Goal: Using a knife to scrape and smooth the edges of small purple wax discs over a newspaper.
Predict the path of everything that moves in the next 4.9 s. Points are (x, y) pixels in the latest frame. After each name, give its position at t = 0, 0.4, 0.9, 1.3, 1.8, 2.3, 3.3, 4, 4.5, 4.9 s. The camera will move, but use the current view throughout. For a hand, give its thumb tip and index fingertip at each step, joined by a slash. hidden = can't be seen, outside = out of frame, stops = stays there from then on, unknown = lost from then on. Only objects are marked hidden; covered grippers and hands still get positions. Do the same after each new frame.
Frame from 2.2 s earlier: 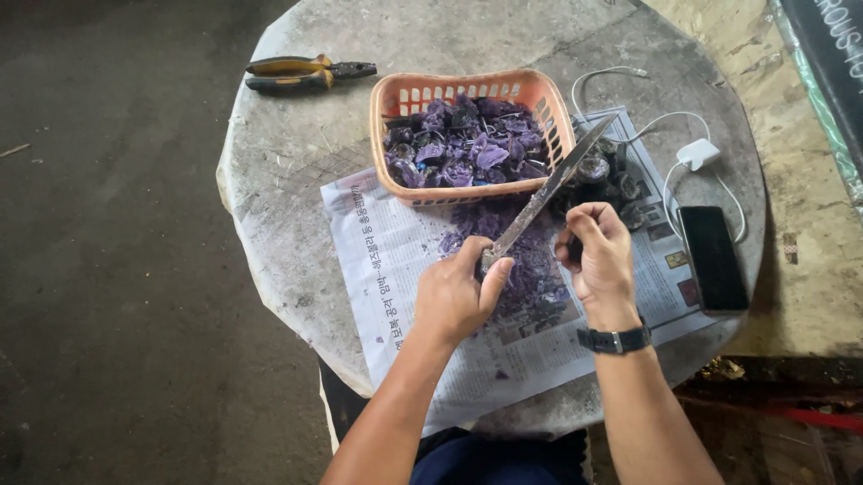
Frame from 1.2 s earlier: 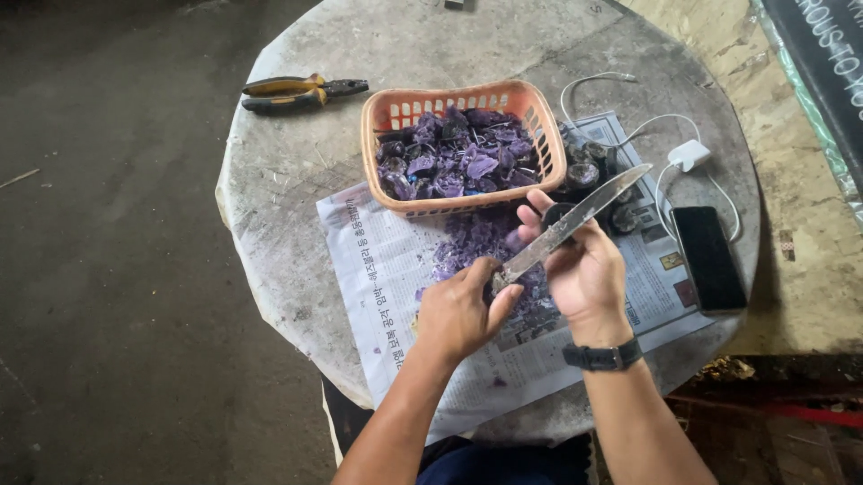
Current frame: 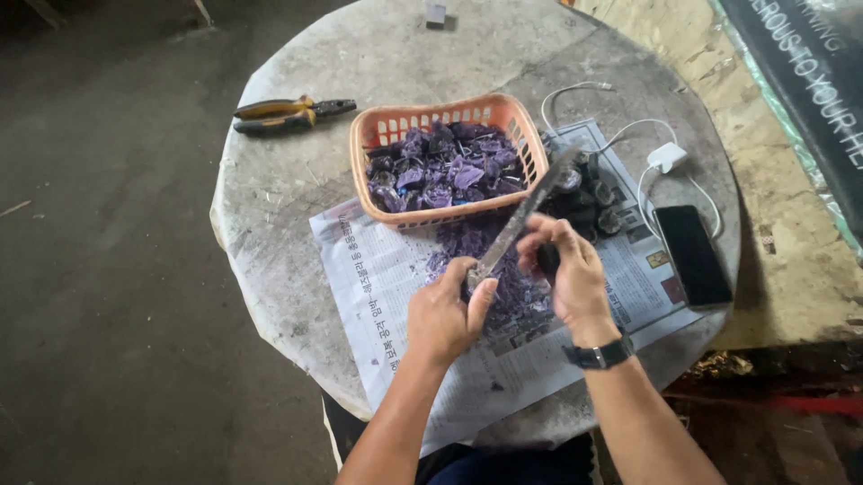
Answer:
long steel knife: (518, 222) (517, 207) (507, 206) (513, 215) (488, 226) (464, 221) (584, 262) (566, 250) (550, 245) (511, 225)
orange plastic basket of wax pieces: (448, 160) (448, 160) (448, 160) (446, 149) (418, 157) stops
small dark wax disc: (547, 256) (580, 154) hidden hidden hidden hidden hidden hidden hidden hidden
small dark wax disc: hidden hidden hidden hidden hidden (435, 163) (561, 251) (567, 247) (557, 250) (551, 249)
left hand: (493, 285)/(475, 267) (491, 279)/(475, 261) (483, 280)/(469, 262) (488, 286)/(473, 265) (468, 298)/(461, 279) (458, 289)/(448, 268) (536, 323)/(518, 306) (533, 306)/(510, 299) (519, 301)/(488, 296) (496, 284)/(474, 277)
right hand: (561, 219)/(530, 224) (573, 154)/(575, 132) (516, 202)/(522, 187) (516, 182)/(509, 169) (411, 158)/(404, 158) (451, 163)/(455, 159) (590, 224)/(547, 223) (617, 220)/(562, 230) (590, 212)/(534, 227) (589, 218)/(543, 219)

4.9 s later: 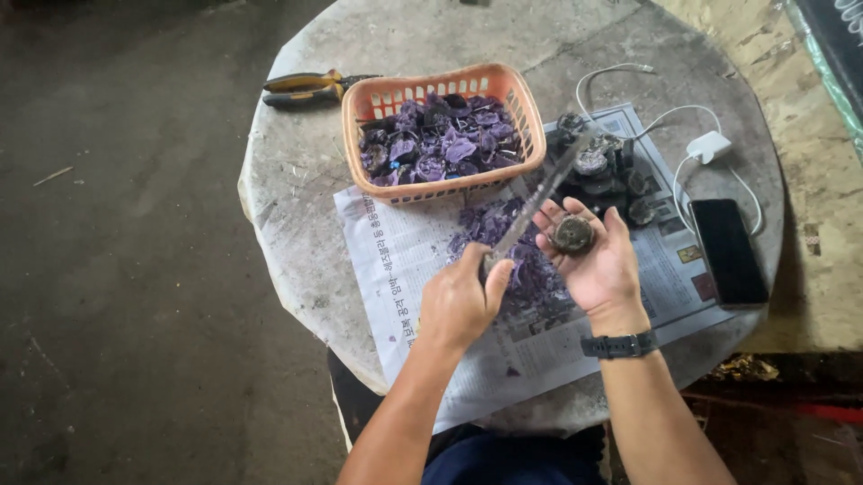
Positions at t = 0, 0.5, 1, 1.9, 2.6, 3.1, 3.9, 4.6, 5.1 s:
long steel knife: (531, 207) (537, 210) (558, 230) (562, 221) (550, 211) (569, 231) (513, 197) (485, 189) (476, 188)
small dark wax disc: (572, 234) (556, 230) (550, 224) (566, 233) (563, 232) (559, 215) (574, 209) hidden hidden
left hand: (513, 266)/(490, 258) (508, 272)/(489, 262) (520, 281)/(497, 273) (525, 275)/(501, 268) (516, 272)/(496, 261) (526, 288)/(501, 272) (497, 257)/(480, 252) (471, 265)/(463, 249) (465, 263)/(458, 247)
right hand: (613, 204)/(566, 203) (565, 209)/(557, 205) (574, 202)/(545, 194) (605, 200)/(553, 202) (565, 211)/(558, 203) (573, 213)/(560, 193) (578, 214)/(567, 194) (452, 126)/(442, 118) (439, 133)/(437, 107)

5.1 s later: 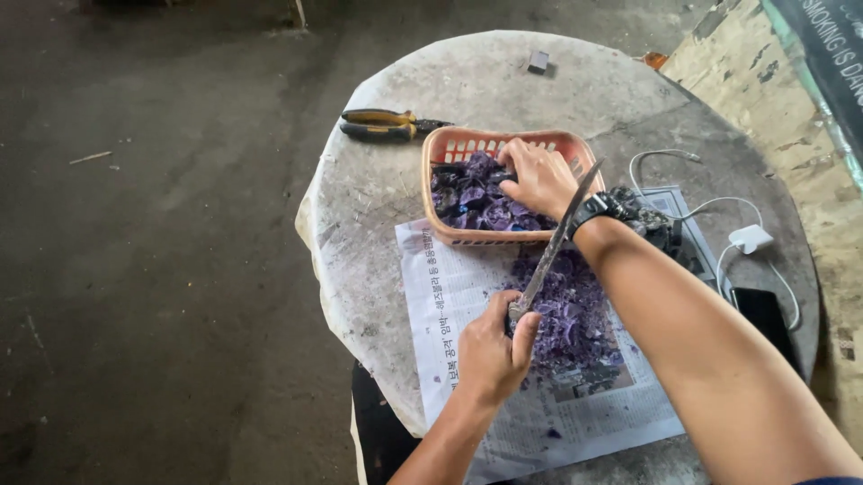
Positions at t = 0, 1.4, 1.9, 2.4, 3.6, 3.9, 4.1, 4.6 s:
long steel knife: (553, 245) (625, 305) (617, 291) (645, 321) (634, 292) (635, 295) (622, 285) (653, 312)
small dark wax disc: hidden (638, 290) (633, 292) (621, 308) (632, 299) (633, 299) (626, 300) (632, 291)
left hand: (536, 316)/(523, 298) (583, 357)/(562, 330) (577, 348)/(556, 326) (588, 369)/(565, 340) (585, 343)/(559, 327) (589, 341)/(560, 321) (588, 334)/(558, 316) (594, 356)/(568, 331)
right hand: (504, 185)/(506, 162) (667, 285)/(638, 251) (666, 285)/(629, 256) (661, 282)/(617, 270) (693, 281)/(623, 282) (690, 281)/(626, 275) (659, 278)/(619, 262) (690, 273)/(626, 252)

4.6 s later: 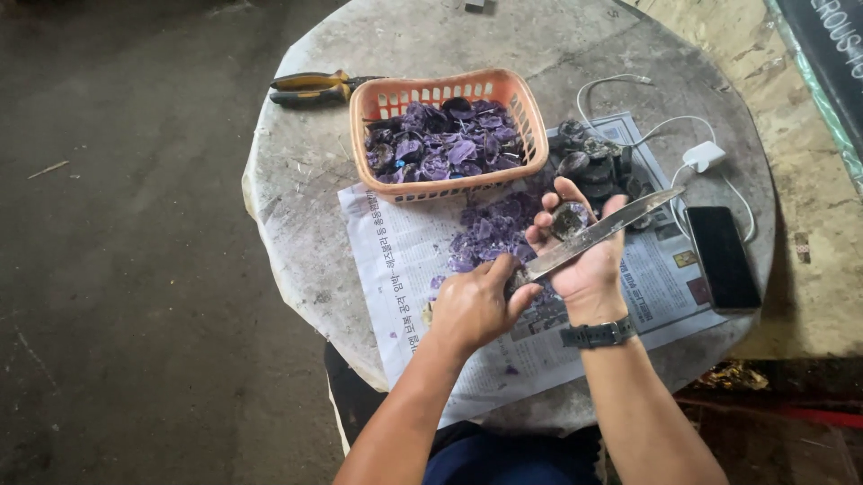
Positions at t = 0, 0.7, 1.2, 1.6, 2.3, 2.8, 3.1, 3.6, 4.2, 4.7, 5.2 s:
long steel knife: (588, 238) (583, 233) (579, 236) (569, 223) (537, 205) (561, 214) (559, 220) (572, 226) (569, 226) (521, 187) (488, 190)
small dark wax disc: (570, 221) (581, 226) (588, 232) (582, 237) (577, 233) (568, 225) (576, 217) (571, 210) (583, 219) (562, 164) hidden
left hand: (534, 290)/(511, 270) (536, 282)/(510, 271) (539, 281)/(510, 269) (536, 275)/(507, 267) (513, 263)/(492, 251) (521, 276)/(499, 257) (520, 278)/(500, 258) (521, 285)/(506, 266) (529, 280)/(504, 265) (503, 258)/(479, 244) (477, 259)/(466, 247)
right hand: (623, 194)/(560, 183) (647, 206)/(579, 211) (644, 207)/(580, 212) (624, 202)/(569, 202) (555, 236)/(557, 205) (579, 246)/(569, 186) (597, 224)/(579, 194) (638, 195)/(568, 180) (620, 199)/(570, 197) (538, 166)/(553, 163) (457, 108)/(450, 94)

